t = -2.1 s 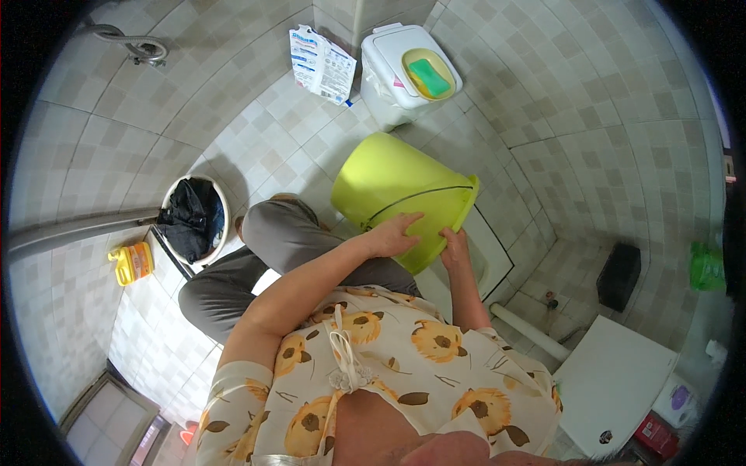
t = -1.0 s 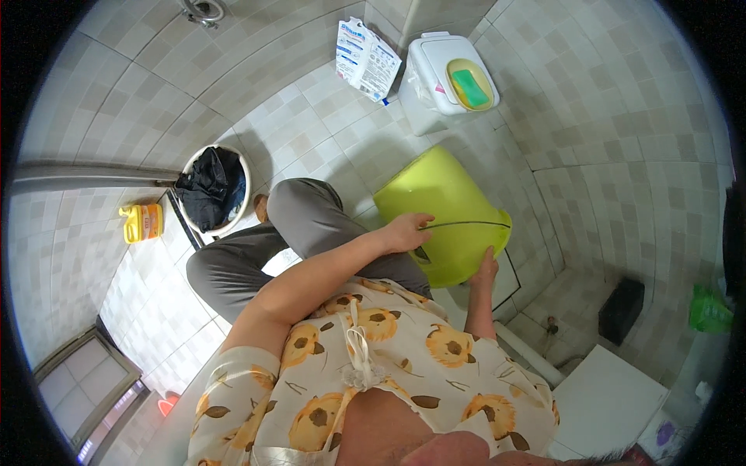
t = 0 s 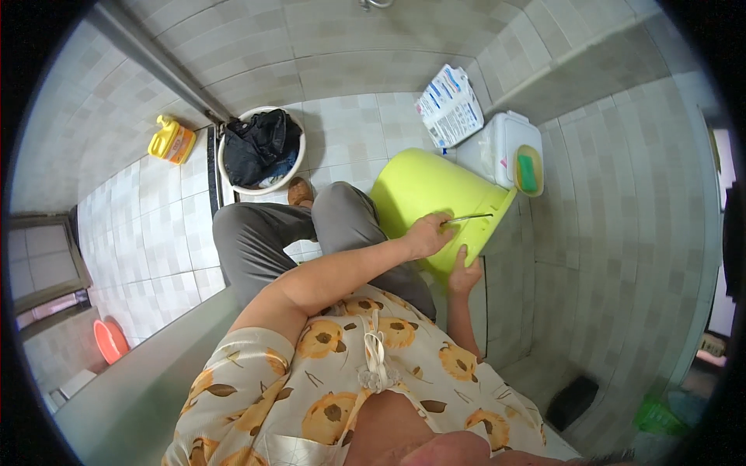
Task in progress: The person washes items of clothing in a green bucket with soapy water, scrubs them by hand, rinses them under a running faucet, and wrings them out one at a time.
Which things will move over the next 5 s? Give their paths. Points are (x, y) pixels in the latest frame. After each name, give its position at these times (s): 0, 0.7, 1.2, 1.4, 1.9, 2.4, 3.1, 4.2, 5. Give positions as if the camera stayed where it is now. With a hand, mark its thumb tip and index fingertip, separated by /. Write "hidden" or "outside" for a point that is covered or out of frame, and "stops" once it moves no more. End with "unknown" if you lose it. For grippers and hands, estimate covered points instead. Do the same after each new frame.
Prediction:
green plastic bucket: (441, 206) (384, 116) (354, 106) (346, 101) (358, 106) (357, 109) (361, 118) (365, 111) (365, 111)
black garment: (255, 147) (255, 147) (255, 147) (255, 147) (255, 147) hidden hidden (262, 139) (219, 91)
left hand: (453, 234)/(451, 217) (368, 139)/(349, 122) (328, 126)/(314, 118) (330, 122)/(320, 116) (343, 135)/(338, 133) (359, 1)/outside outside (276, 161)/(253, 140) (197, 115)/(192, 105)
right hand: (464, 246)/(463, 245) (378, 149)/(384, 145) (367, 165)/(373, 150) (353, 153)/(362, 138) (348, 173)/(357, 158) (353, 133)/(364, 129) (355, 180)/(360, 172) (336, 117)/(340, 113) (312, 114)/(314, 105)

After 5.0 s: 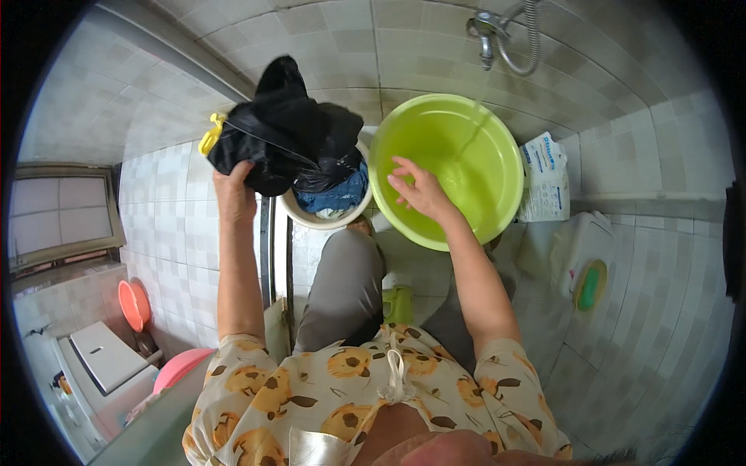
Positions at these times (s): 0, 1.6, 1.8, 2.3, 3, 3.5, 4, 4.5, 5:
black garment: (283, 128) (426, 163) (426, 163) (426, 163) (426, 163) hidden hidden hidden hidden
black garment: (330, 171) (336, 161) (336, 161) (327, 166) (342, 102) (435, 176) stops
blue garment: (333, 196) (333, 196) (333, 196) (333, 196) (333, 196) (333, 196) (335, 177) (332, 185) (335, 176)
left hand: (253, 161)/(247, 142) (341, 188)/(330, 157) (333, 184)/(332, 150) (318, 177)/(309, 162) (309, 123)/(305, 90) (414, 167)/(418, 140) (346, 192)/(334, 168) (346, 200)/(353, 170) (322, 185)/(315, 173)
right hand: (394, 179)/(397, 161) (403, 174)/(402, 160) (403, 177)/(403, 166) (408, 183)/(409, 174) (470, 152)/(462, 127) (426, 200)/(431, 180) (419, 187)/(424, 179) (411, 183)/(416, 175) (414, 188)/(418, 179)

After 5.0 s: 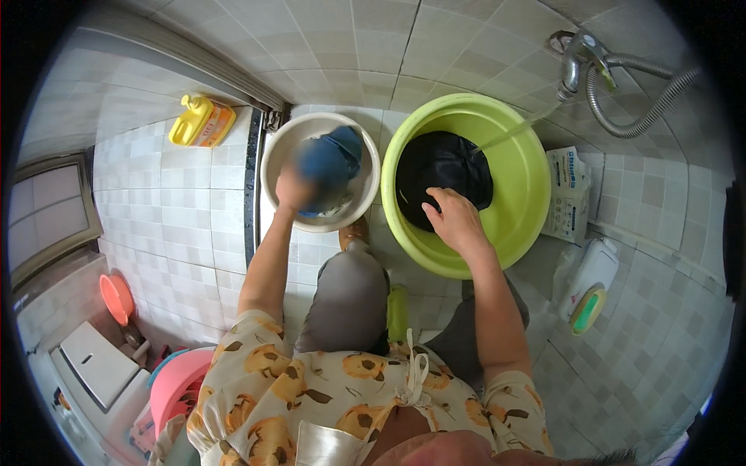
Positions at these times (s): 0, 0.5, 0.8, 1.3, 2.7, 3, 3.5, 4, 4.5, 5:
blue garment: (326, 165) (342, 103) (478, 144) (488, 182) stops
pale green patterned garment: (335, 207) (335, 207) (335, 207) (335, 207) (320, 176) (296, 175) (306, 144) (470, 196) (463, 195) (463, 195)
left hand: (312, 180)/(303, 164) (322, 168)/(315, 132) (434, 195)/(453, 154) (402, 164)/(401, 133) (326, 180)/(320, 170) (296, 179)/(296, 174) (248, 143)/(268, 131) (457, 217)/(453, 194) (450, 179)/(442, 158) (306, 201)/(294, 202)
right hand: (428, 204)/(432, 191) (447, 188)/(447, 159) (558, 195)/(555, 166) (444, 206)/(451, 188) (420, 203)/(424, 189) (420, 206)/(423, 191) (447, 208)/(450, 193) (536, 201)/(535, 195) (472, 205)/(474, 196) (434, 189)/(436, 180)

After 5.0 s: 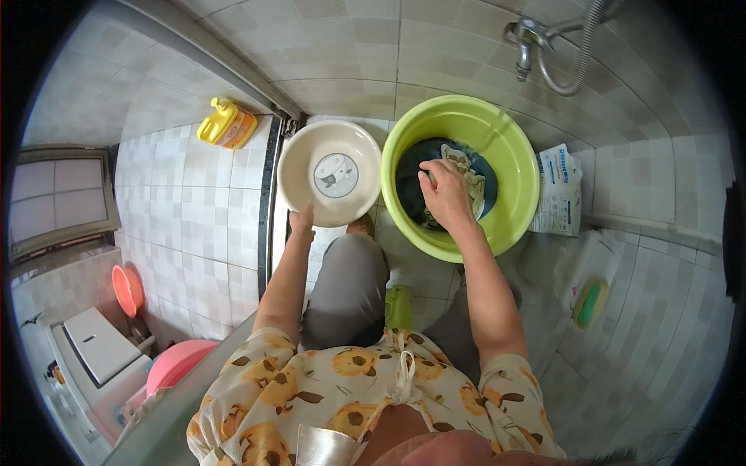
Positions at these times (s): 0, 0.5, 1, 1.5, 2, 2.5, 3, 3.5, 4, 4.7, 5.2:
white basin with cow picture: (330, 172) (332, 170) (300, 137) (545, 263) (497, 332) (531, 374) (570, 318) (283, 199) (323, 171) (352, 175) (352, 175)
left hand: (314, 200)/(303, 203) (310, 208)/(311, 211) (269, 197)/(272, 198) (438, 286)/(433, 255) (491, 401)/(523, 381) (496, 420)/(534, 399) (465, 386)/(471, 314) (287, 227)/(292, 223) (317, 200)/(320, 200) (327, 171)/(312, 160) (458, 151)/(450, 121)
right hand: (423, 174)/(425, 167) (426, 181)/(429, 175) (421, 183)/(425, 169) (541, 314)/(557, 293) (464, 369)/(466, 361) (499, 382)/(501, 369) (551, 338)/(569, 318) (413, 227)/(419, 202) (447, 201)/(444, 194) (442, 201)/(442, 199) (471, 199)/(470, 199)

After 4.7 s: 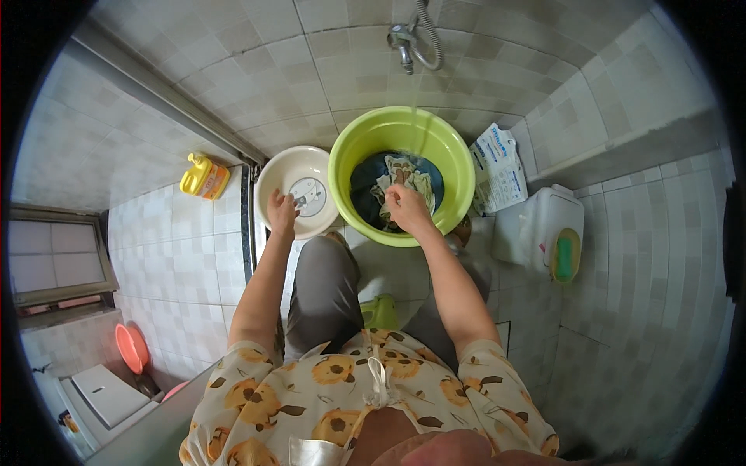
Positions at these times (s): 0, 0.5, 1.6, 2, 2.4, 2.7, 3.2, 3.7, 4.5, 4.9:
blue garment: (427, 175) (427, 175) (427, 175) (427, 175) (427, 175) (427, 175) (427, 175) (427, 175) (409, 163) (420, 179)
pale green patterned garment: (403, 188) (403, 188) (403, 188) (403, 188) (404, 190) (409, 195) (418, 205) (416, 192) (455, 170) (455, 170)
left hand: (292, 196)/(280, 191) (378, 144)/(368, 124) (423, 45)/(406, 29) (406, 72)/(389, 58) (405, 190)/(391, 160) unknown
right hand: (387, 195)/(388, 195) (412, 188)/(413, 189) (435, 160)/(432, 162) (451, 156)/(447, 157) (437, 171)/(434, 170) (422, 185)/(421, 180) (407, 200)/(407, 190) (415, 199)/(416, 194) (413, 184)/(417, 179) (406, 199)/(411, 195)

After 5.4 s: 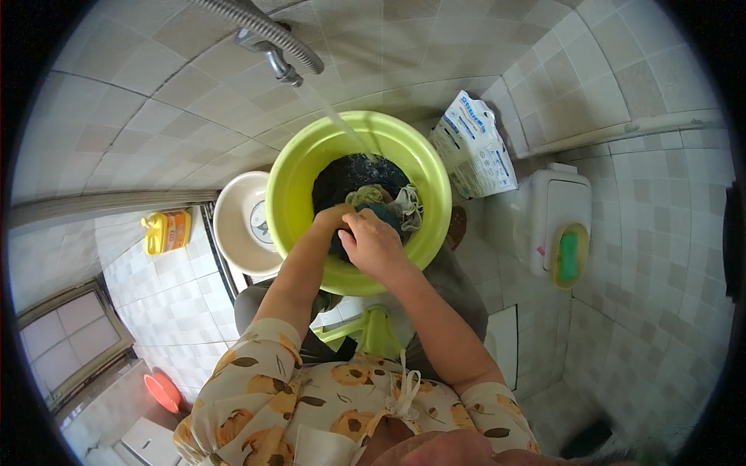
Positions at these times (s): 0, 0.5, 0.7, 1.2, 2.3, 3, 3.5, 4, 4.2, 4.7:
black garment: (352, 175) (362, 168) (369, 170) (379, 188) (394, 199) (391, 199) (378, 209) (378, 209) (378, 209) (390, 199)
blue garment: (379, 216) (351, 262) (351, 262) (351, 262) (351, 262) (351, 262) (351, 262) (351, 262) (351, 262) (345, 254)
left hand: (356, 222)/(346, 216) (365, 190)/(344, 157) (368, 192)/(339, 162) (362, 211)/(355, 181) (372, 226)/(385, 199) (395, 239)/(403, 217) (337, 227)/(335, 216) (350, 214)/(340, 182) (358, 199)/(343, 166) (353, 200)/(342, 167)
right hand: (343, 234)/(348, 223) (349, 243)/(353, 231) (354, 242)/(363, 234) (353, 231)/(359, 220) (351, 227)/(357, 216) (356, 226)/(362, 215) (403, 186)/(404, 182) (391, 178)/(395, 179) (385, 181)/(389, 181) (370, 260)/(359, 218)

